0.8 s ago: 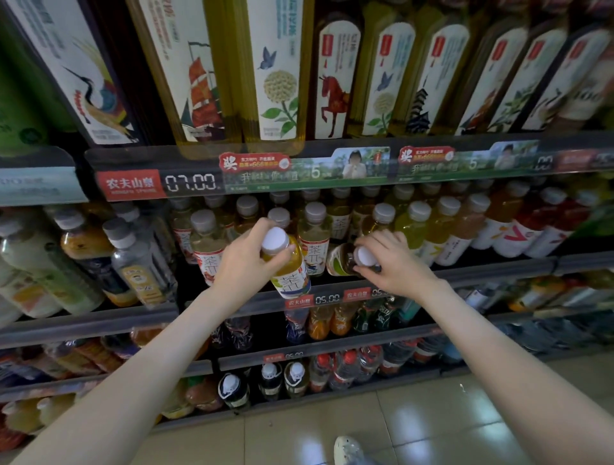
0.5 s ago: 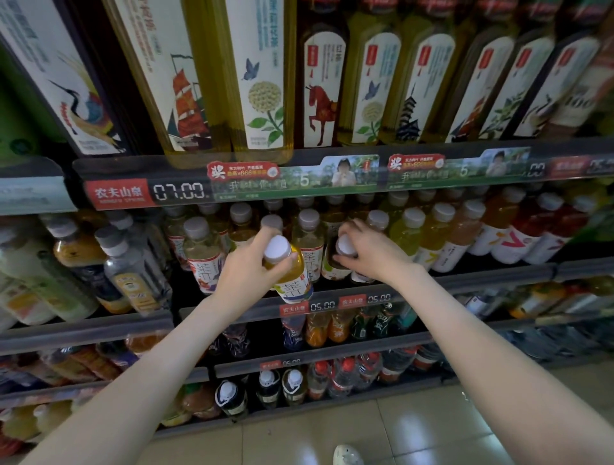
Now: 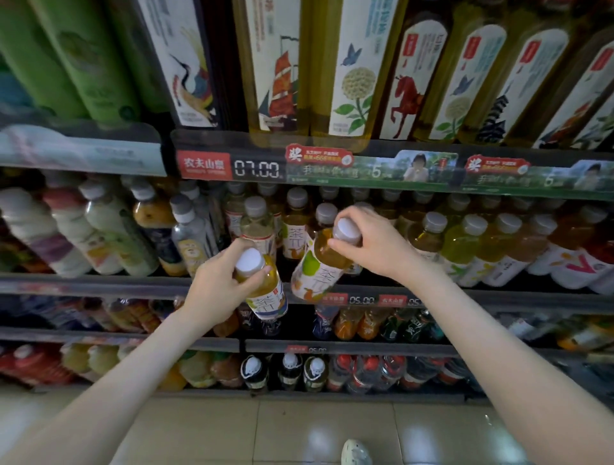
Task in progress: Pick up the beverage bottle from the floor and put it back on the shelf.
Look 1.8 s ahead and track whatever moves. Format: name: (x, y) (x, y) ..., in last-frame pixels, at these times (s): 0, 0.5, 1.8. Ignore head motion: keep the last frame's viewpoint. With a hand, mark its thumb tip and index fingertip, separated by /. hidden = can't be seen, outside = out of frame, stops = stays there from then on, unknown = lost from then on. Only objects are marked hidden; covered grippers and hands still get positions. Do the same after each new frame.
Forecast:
yellow drink bottle with white and blue label: (261, 287) (244, 286) (395, 242)
amber tea bottle with white and green label: (321, 263) (284, 248) (311, 244)
left hand: (267, 267)/(256, 255) (252, 267)/(240, 254) (361, 240)/(347, 216)
right hand: (327, 239)/(333, 222) (283, 230)/(291, 198) (395, 252)/(395, 204)

